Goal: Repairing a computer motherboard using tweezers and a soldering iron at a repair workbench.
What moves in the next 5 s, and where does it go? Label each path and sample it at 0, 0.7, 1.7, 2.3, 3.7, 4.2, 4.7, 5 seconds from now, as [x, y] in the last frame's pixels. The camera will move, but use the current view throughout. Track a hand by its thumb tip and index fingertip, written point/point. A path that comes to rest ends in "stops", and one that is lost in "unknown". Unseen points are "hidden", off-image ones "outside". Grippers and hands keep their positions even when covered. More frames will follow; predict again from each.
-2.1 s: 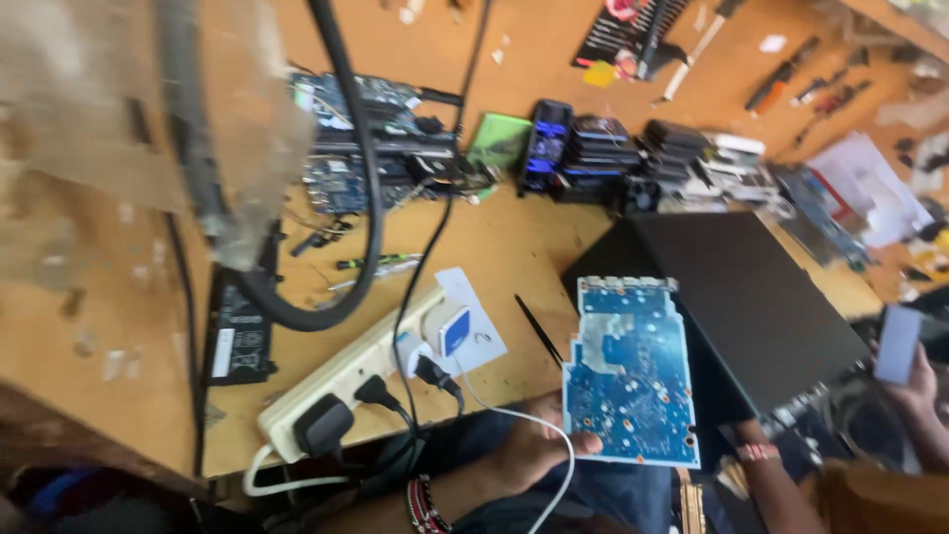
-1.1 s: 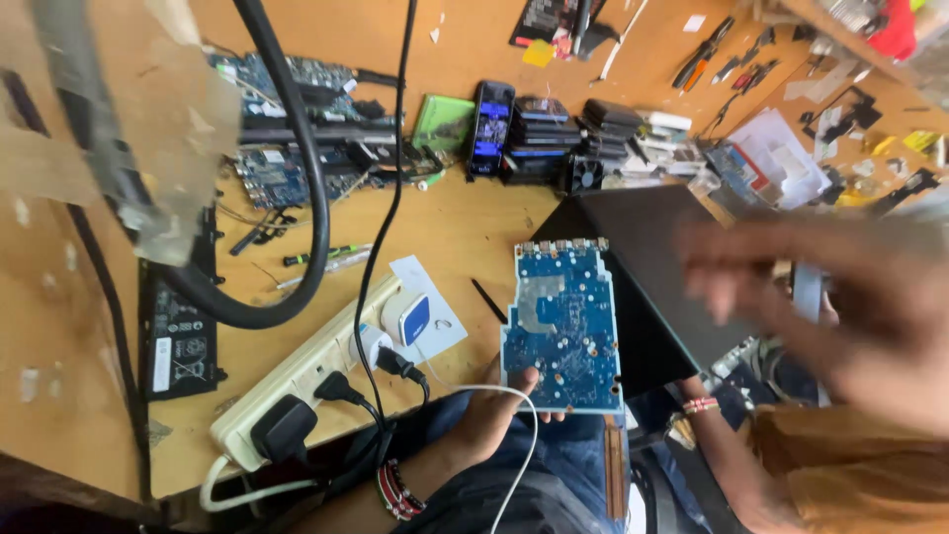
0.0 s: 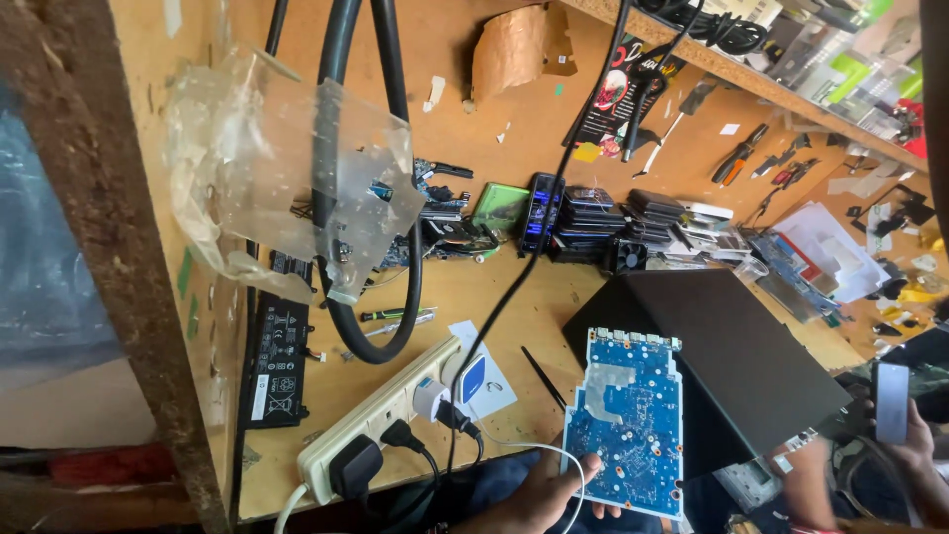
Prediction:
blue motherboard: [629, 423] [636, 429] [620, 410] [597, 400] [619, 412] stops
blue and grey soldering iron: hidden hidden hidden [903, 457] [677, 463] stops
left hand: [599, 458]/[614, 444] [605, 464]/[616, 448] [592, 468]/[593, 481] [580, 455]/[581, 457] [601, 481]/[605, 469] [599, 481]/[603, 469] [598, 479]/[601, 462] [597, 480]/[596, 463]
right hand: [762, 409]/[764, 382] [905, 381]/[850, 366] [797, 400]/[789, 378] outside [683, 497]/[716, 495] stops

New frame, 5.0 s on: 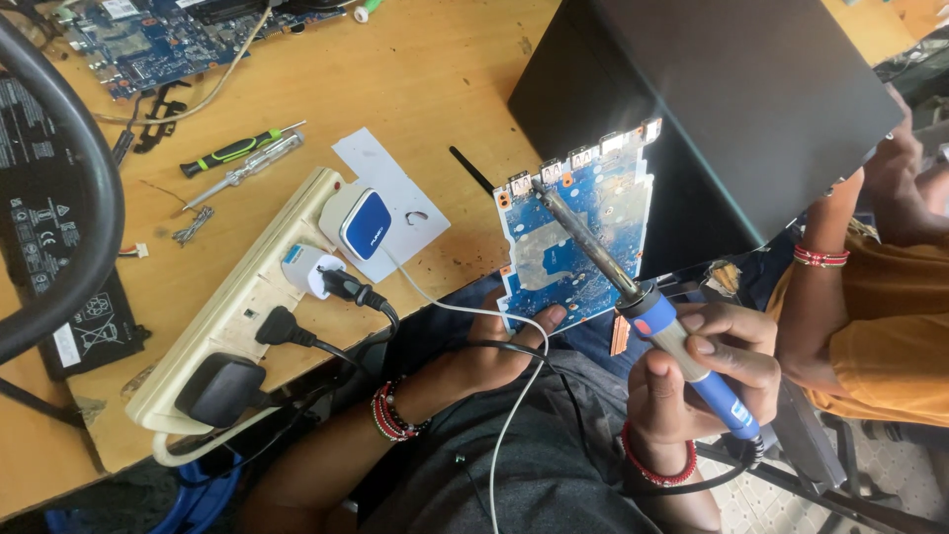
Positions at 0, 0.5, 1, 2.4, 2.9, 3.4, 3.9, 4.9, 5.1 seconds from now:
blue and grey soldering iron: [651, 314] [653, 314] [659, 311] [668, 311] [660, 307] [655, 305] [652, 304] [667, 301] [668, 299]
right hand: [662, 359]/[704, 341] [665, 359]/[706, 342] [683, 355]/[713, 330] [698, 364]/[732, 342] [686, 358]/[720, 340] [682, 353]/[715, 331] [678, 352]/[703, 330] [702, 344]/[718, 326] [704, 342]/[726, 323]

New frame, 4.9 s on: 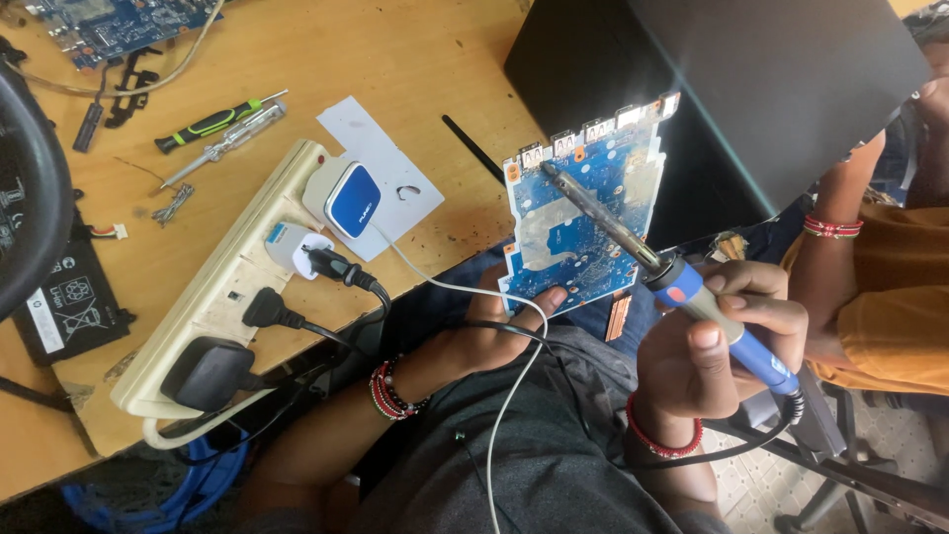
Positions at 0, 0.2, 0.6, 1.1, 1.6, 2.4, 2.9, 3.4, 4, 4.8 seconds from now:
blue motherboard: [581, 212] [582, 213] [586, 216] [587, 216] [583, 213] [573, 209] [572, 205] [570, 203] [565, 201] [562, 199]
blue and grey soldering iron: [676, 283] [678, 281] [690, 273] [688, 286] [660, 317] [633, 313] [633, 307] [627, 314] [614, 310] [612, 309]
left hand: [558, 298]/[561, 282] [559, 298]/[560, 278] [559, 302]/[563, 280] [558, 300]/[556, 274] [558, 301]/[559, 281] [555, 303]/[551, 275] [554, 302]/[543, 269] stops
right hand: [714, 328]/[730, 309] [715, 327]/[738, 306] [733, 314]/[738, 291] [722, 334]/[748, 311] [665, 367]/[721, 367] [625, 357]/[667, 355] [631, 361]/[677, 352] [619, 351]/[662, 358] [606, 350]/[645, 351] [605, 346]/[649, 349]

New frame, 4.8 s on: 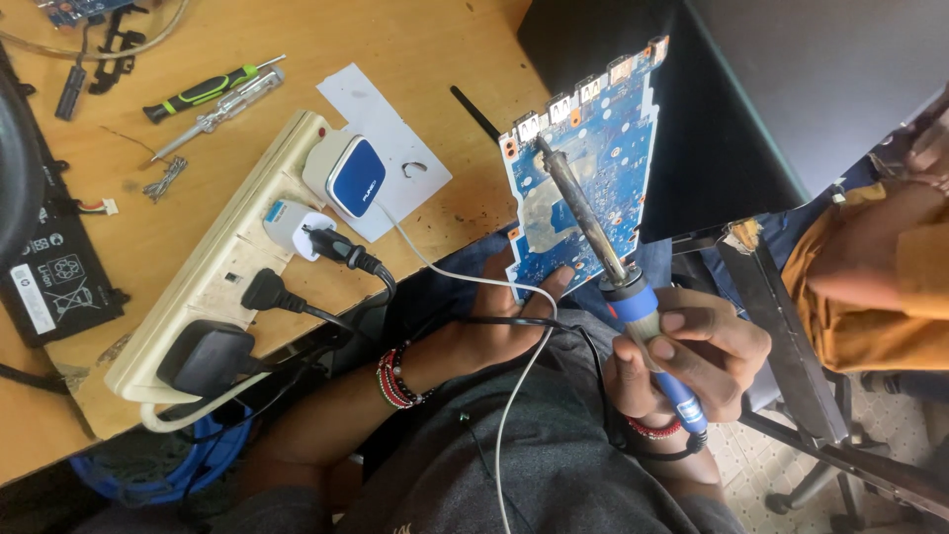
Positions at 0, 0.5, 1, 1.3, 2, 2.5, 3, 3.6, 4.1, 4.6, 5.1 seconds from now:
right hand: [621, 340]/[668, 344] [632, 339]/[680, 334] [647, 361]/[701, 341] [646, 361]/[696, 347] [629, 345]/[678, 347] [625, 341]/[671, 354] [618, 345]/[660, 353] [614, 344]/[662, 347] [621, 343]/[673, 345] [635, 349]/[685, 360] [631, 354]/[681, 356]

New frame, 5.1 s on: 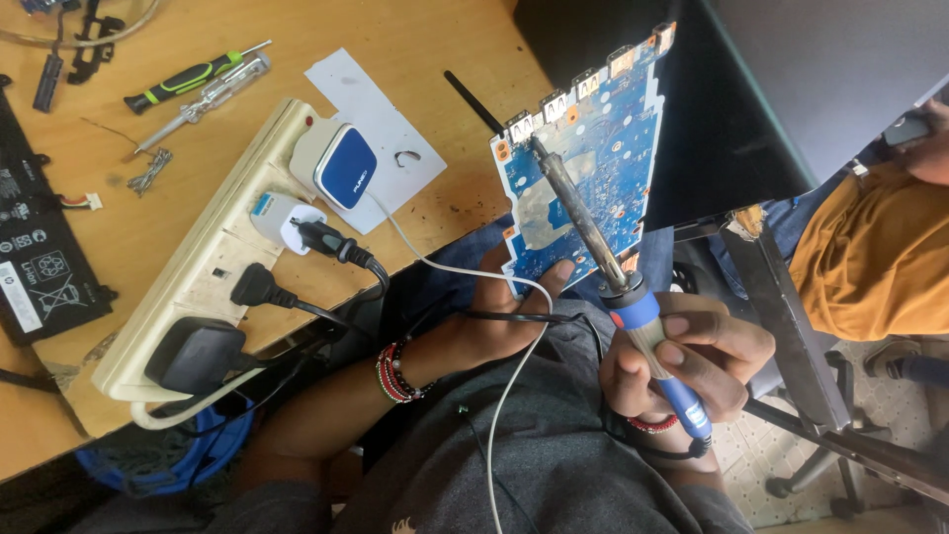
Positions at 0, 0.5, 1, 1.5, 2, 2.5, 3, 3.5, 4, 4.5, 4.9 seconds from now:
blue and grey soldering iron: [632, 307] [629, 303] [638, 298] [640, 301] [638, 301] [649, 300] [636, 307] [641, 304] [631, 312] [649, 311] [699, 285]
left hand: [567, 274]/[560, 243] [566, 277]/[551, 238] [566, 273]/[553, 241] [566, 279]/[543, 242] [561, 276]/[532, 240] [568, 274]/[561, 252] [567, 272]/[568, 252] [558, 254]/[559, 229] [557, 250]/[551, 211] [564, 265]/[558, 236] [565, 267]/[568, 242]
right hand: [629, 349]/[680, 351] [623, 346]/[674, 346] [634, 336]/[690, 337] [629, 333]/[688, 332] [630, 328]/[680, 324] [653, 352]/[694, 341] [638, 343]/[682, 351] [633, 333]/[691, 336] [612, 344]/[663, 367] [641, 350]/[693, 353] [726, 336]/[754, 313]

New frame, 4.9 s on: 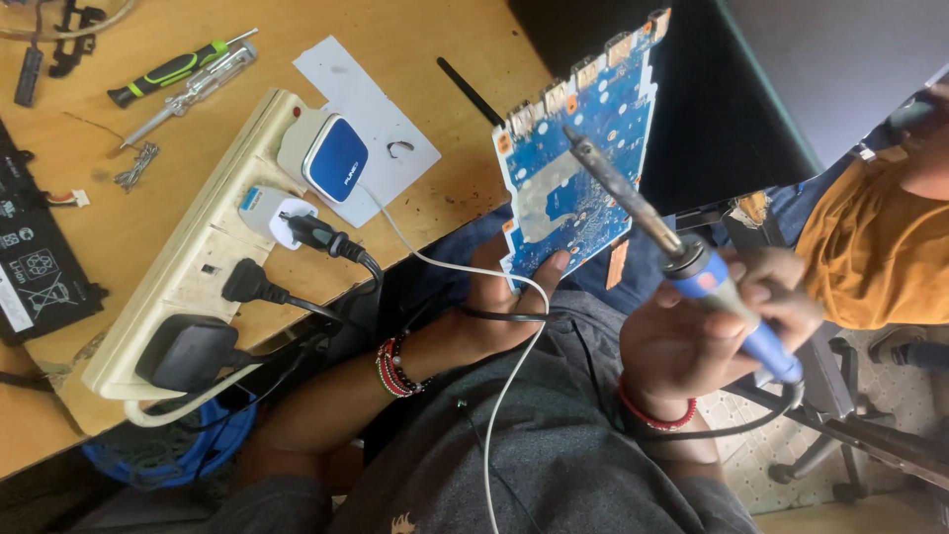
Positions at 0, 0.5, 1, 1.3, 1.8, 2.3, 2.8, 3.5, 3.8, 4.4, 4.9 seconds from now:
blue and grey soldering iron: [698, 276] [710, 230] [703, 269] [691, 282] [681, 285] [638, 304] [678, 292] [674, 286] stops
left hand: [562, 259]/[565, 233] [563, 258]/[568, 238] [563, 259]/[569, 236] [566, 267]/[570, 242] [563, 267]/[559, 240] [562, 270]/[559, 257] [567, 268]/[568, 241] stops
right hand: [727, 328]/[755, 304] [780, 259]/[744, 243] [761, 314]/[764, 284] [738, 326]/[758, 294] [719, 340]/[747, 307] [690, 359]/[717, 323] [713, 348]/[746, 313] [713, 344]/[743, 311] [710, 344]/[741, 307] [730, 323]/[750, 291] [724, 330]/[742, 294]

